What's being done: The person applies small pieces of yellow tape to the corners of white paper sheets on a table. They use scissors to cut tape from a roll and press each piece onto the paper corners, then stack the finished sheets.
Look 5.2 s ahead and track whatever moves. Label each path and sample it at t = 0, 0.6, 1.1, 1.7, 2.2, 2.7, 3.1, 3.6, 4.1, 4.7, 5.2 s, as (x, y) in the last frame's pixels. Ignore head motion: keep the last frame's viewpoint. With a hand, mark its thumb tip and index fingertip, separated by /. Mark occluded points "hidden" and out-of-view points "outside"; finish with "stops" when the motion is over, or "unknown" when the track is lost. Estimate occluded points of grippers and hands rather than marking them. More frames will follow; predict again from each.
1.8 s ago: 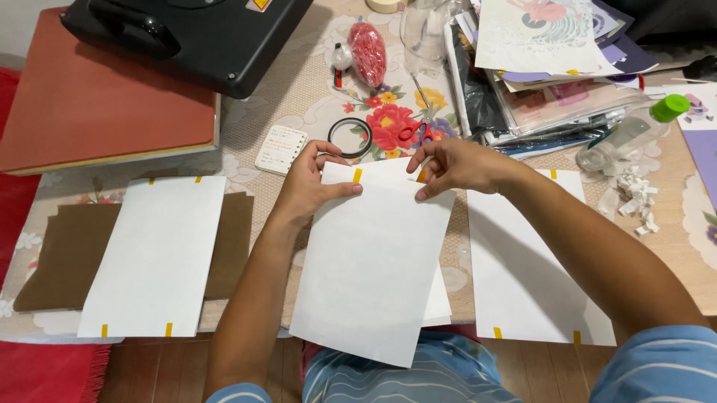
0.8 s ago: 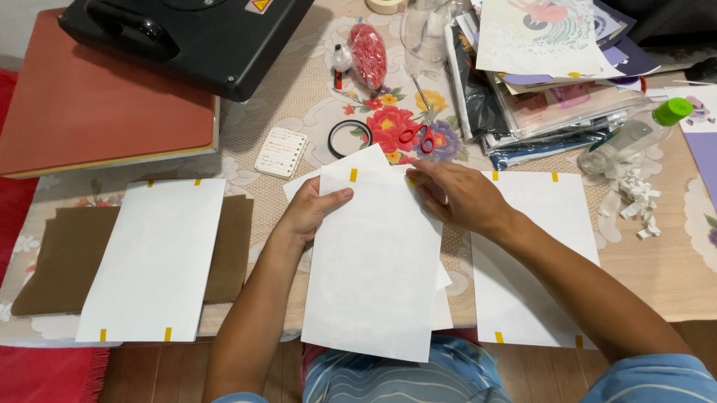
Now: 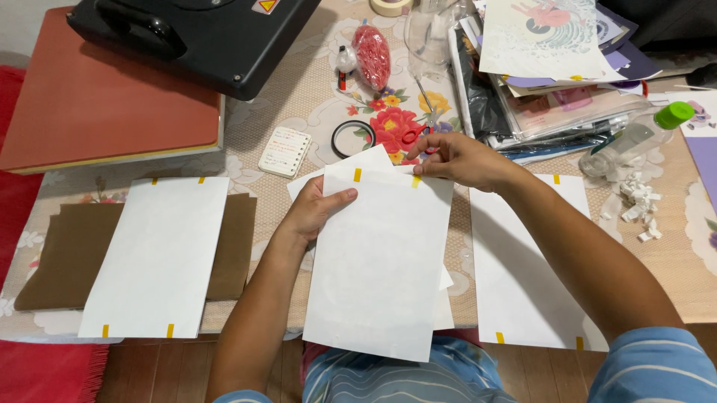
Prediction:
white paper sheet with two yellow tape tabs: (378, 264) (379, 264) (380, 266) (382, 267) (382, 271) (379, 269) (380, 273) (381, 262) (356, 200) (373, 154) (382, 155)
left hand: (361, 192)/(360, 182) (362, 193)/(361, 183) (366, 194)/(364, 187) (368, 196)/(366, 188) (371, 185)/(366, 185) (368, 182)/(363, 185) (374, 185)/(365, 189) (357, 182)/(355, 181) (288, 137)/(286, 139) (269, 163)/(266, 158) (195, 214)/(273, 144)
right hand: (418, 168)/(409, 159) (418, 181)/(407, 158) (420, 199)/(412, 165) (424, 184)/(413, 173) (415, 203)/(411, 175) (417, 192)/(408, 167) (418, 202)/(408, 178) (415, 176)/(404, 159) (426, 244)/(414, 227) (465, 179)/(462, 168) (482, 177)/(478, 162)

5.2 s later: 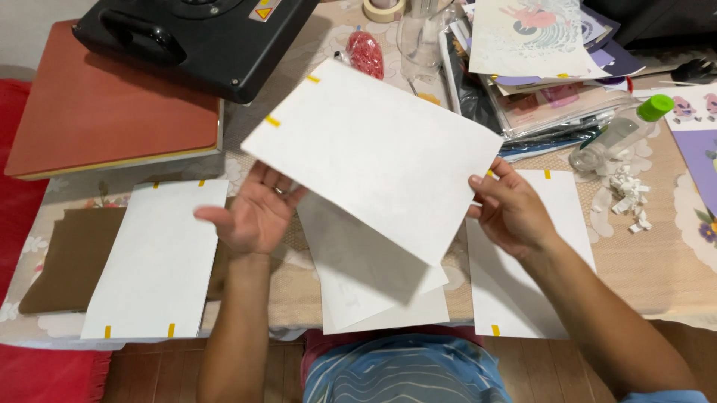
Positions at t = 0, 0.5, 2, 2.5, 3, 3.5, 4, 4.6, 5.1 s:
white paper sheet with two yellow tape tabs: (375, 157) (395, 173) (369, 177) (370, 179) (376, 178) (396, 189) (382, 187) (395, 180) (396, 184)
left hand: (196, 216)/(270, 149) (409, 231)/(394, 205) (409, 228)/(389, 202) (400, 215)/(378, 198) (402, 209)/(377, 193) (415, 217)/(400, 202) (413, 216)/(384, 182) (362, 225)/(362, 210) (387, 224)/(399, 224)
right hand: (473, 176)/(469, 162) (421, 232)/(434, 217) (435, 225)/(432, 220) (418, 233)/(425, 227) (430, 241)/(431, 241) (436, 233)/(438, 241) (447, 233)/(474, 243) (465, 204)/(490, 212) (411, 248)/(415, 249)

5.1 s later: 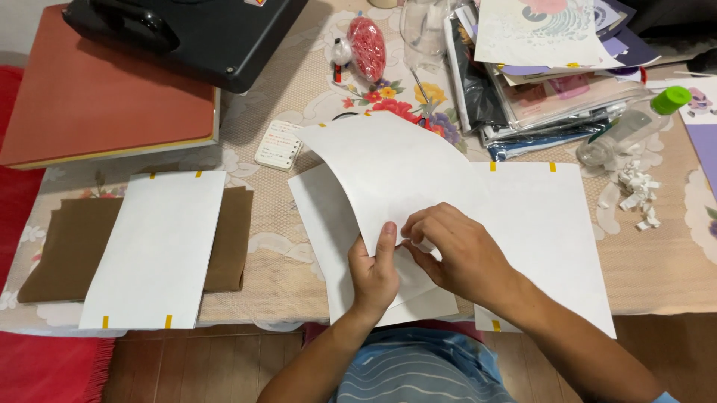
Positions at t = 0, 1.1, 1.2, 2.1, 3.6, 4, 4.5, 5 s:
white paper sheet with two yellow tape tabs: (398, 177) (387, 160) (386, 161) (393, 173) (415, 177) (416, 177) (418, 177) (404, 177)
left hand: (388, 219)/(400, 218) (394, 221)/(394, 207) (392, 219)/(392, 204) (385, 217)/(393, 212) (402, 217)/(397, 213) (401, 215)/(395, 211) (394, 217)/(388, 212) (382, 225)/(369, 210)
right hand: (412, 243)/(417, 244) (405, 231)/(412, 236) (409, 230)/(416, 235) (403, 237)/(405, 236) (420, 251)/(435, 270) (422, 243)/(436, 264) (480, 221)/(486, 211) (664, 192)/(654, 182)

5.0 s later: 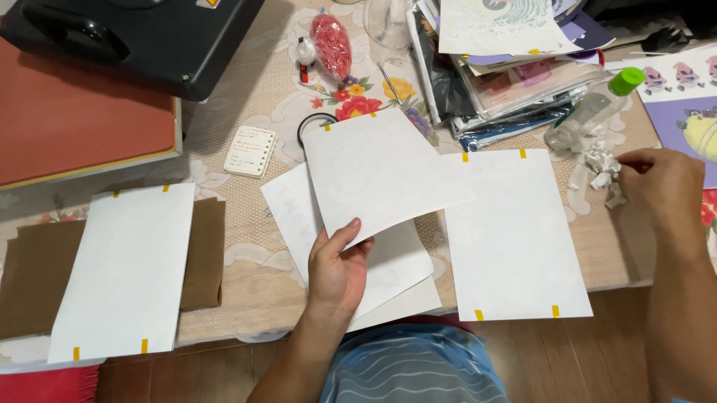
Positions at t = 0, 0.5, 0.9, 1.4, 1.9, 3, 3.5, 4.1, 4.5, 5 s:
white paper sheet with two yellow tape tabs: (379, 174) (370, 179) (372, 188) (372, 204) (362, 211) (361, 215) (361, 215) (364, 211) (355, 202) (279, 95)
left hand: (359, 224)/(345, 209) (346, 237)/(334, 219) (352, 243)/(326, 214) (353, 264)/(332, 239) (308, 293)/(286, 275) (151, 347)/(133, 350) (322, 258)/(292, 239) (326, 196)/(298, 191) (316, 186)/(292, 182) (249, 191)/(245, 161)
right hand: (629, 169)/(619, 160) (631, 168)/(625, 149) (654, 162)/(646, 162) (463, 246)/(459, 242) (376, 278)/(371, 268) (397, 290)/(392, 267) (410, 232)/(422, 189) (407, 168)/(418, 156) (398, 152)/(397, 139) (405, 13)/outside

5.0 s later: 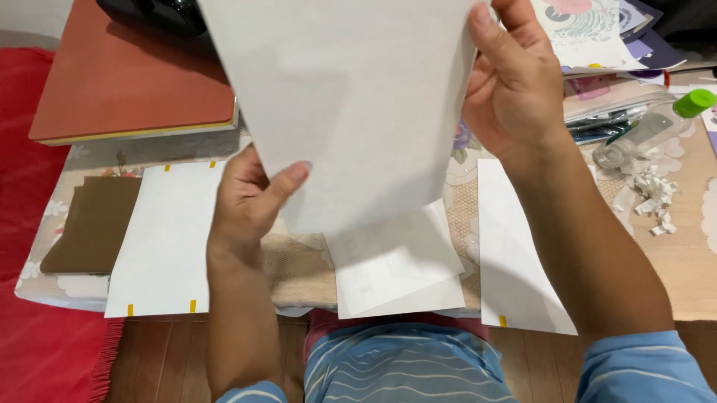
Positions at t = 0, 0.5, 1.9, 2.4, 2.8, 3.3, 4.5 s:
white paper sheet with two yellow tape tabs: (347, 78) (194, 132) (365, 229) (373, 235) stops
dark amber tape roll: (363, 122) (363, 122) (363, 122) (362, 113) (374, 168) (390, 184) (363, 188)
left hand: (303, 167)/(303, 139) (184, 207)/(136, 166) (329, 242)/(318, 224) (327, 200)/(310, 177) (383, 186)/(383, 185) (394, 200)/(395, 197) (359, 185)/(365, 179)
right hand: (480, 12)/outside (413, 147)/(406, 127) (429, 136)/(423, 120) (383, 118)/(382, 122) (399, 195)/(402, 155) (410, 210)/(416, 179) (424, 275)/(421, 261)

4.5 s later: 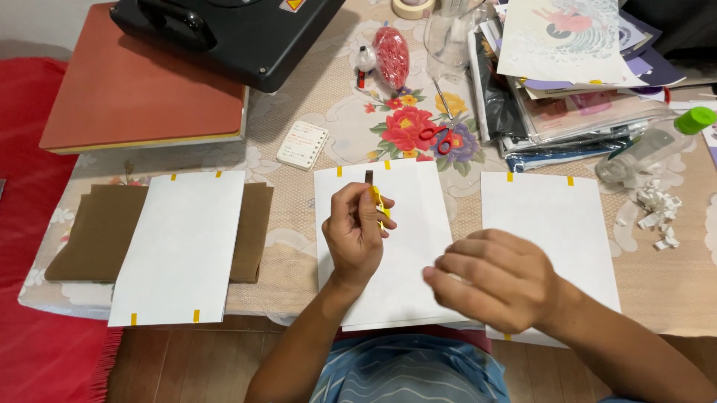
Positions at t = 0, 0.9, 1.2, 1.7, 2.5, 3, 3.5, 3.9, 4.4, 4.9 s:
dark amber tape roll: (372, 199) (368, 205) (369, 207) (374, 206) (388, 210) (391, 207) (388, 200) stops
red-handled scissors: (440, 133) (440, 136) (447, 144) (460, 150) (435, 189) (436, 192) (446, 153) (436, 175) (430, 176) (436, 153)
left hand: (366, 196)/(372, 190) (345, 190)/(362, 180) (346, 187)/(366, 179) (352, 182)/(371, 175) (380, 187)/(395, 180) (378, 180)/(396, 175) (366, 169)/(385, 161) (381, 170)/(395, 164) (386, 173)/(401, 167) (370, 165)/(393, 163)
right hand: (432, 287)/(430, 272) (446, 152)/(446, 150) (461, 158)/(460, 140) (479, 167)/(470, 145) (453, 213)/(442, 177) (457, 209)/(443, 186) (459, 175)/(450, 140) (450, 185)/(447, 160) (452, 177)/(446, 166) (453, 160)/(448, 145)

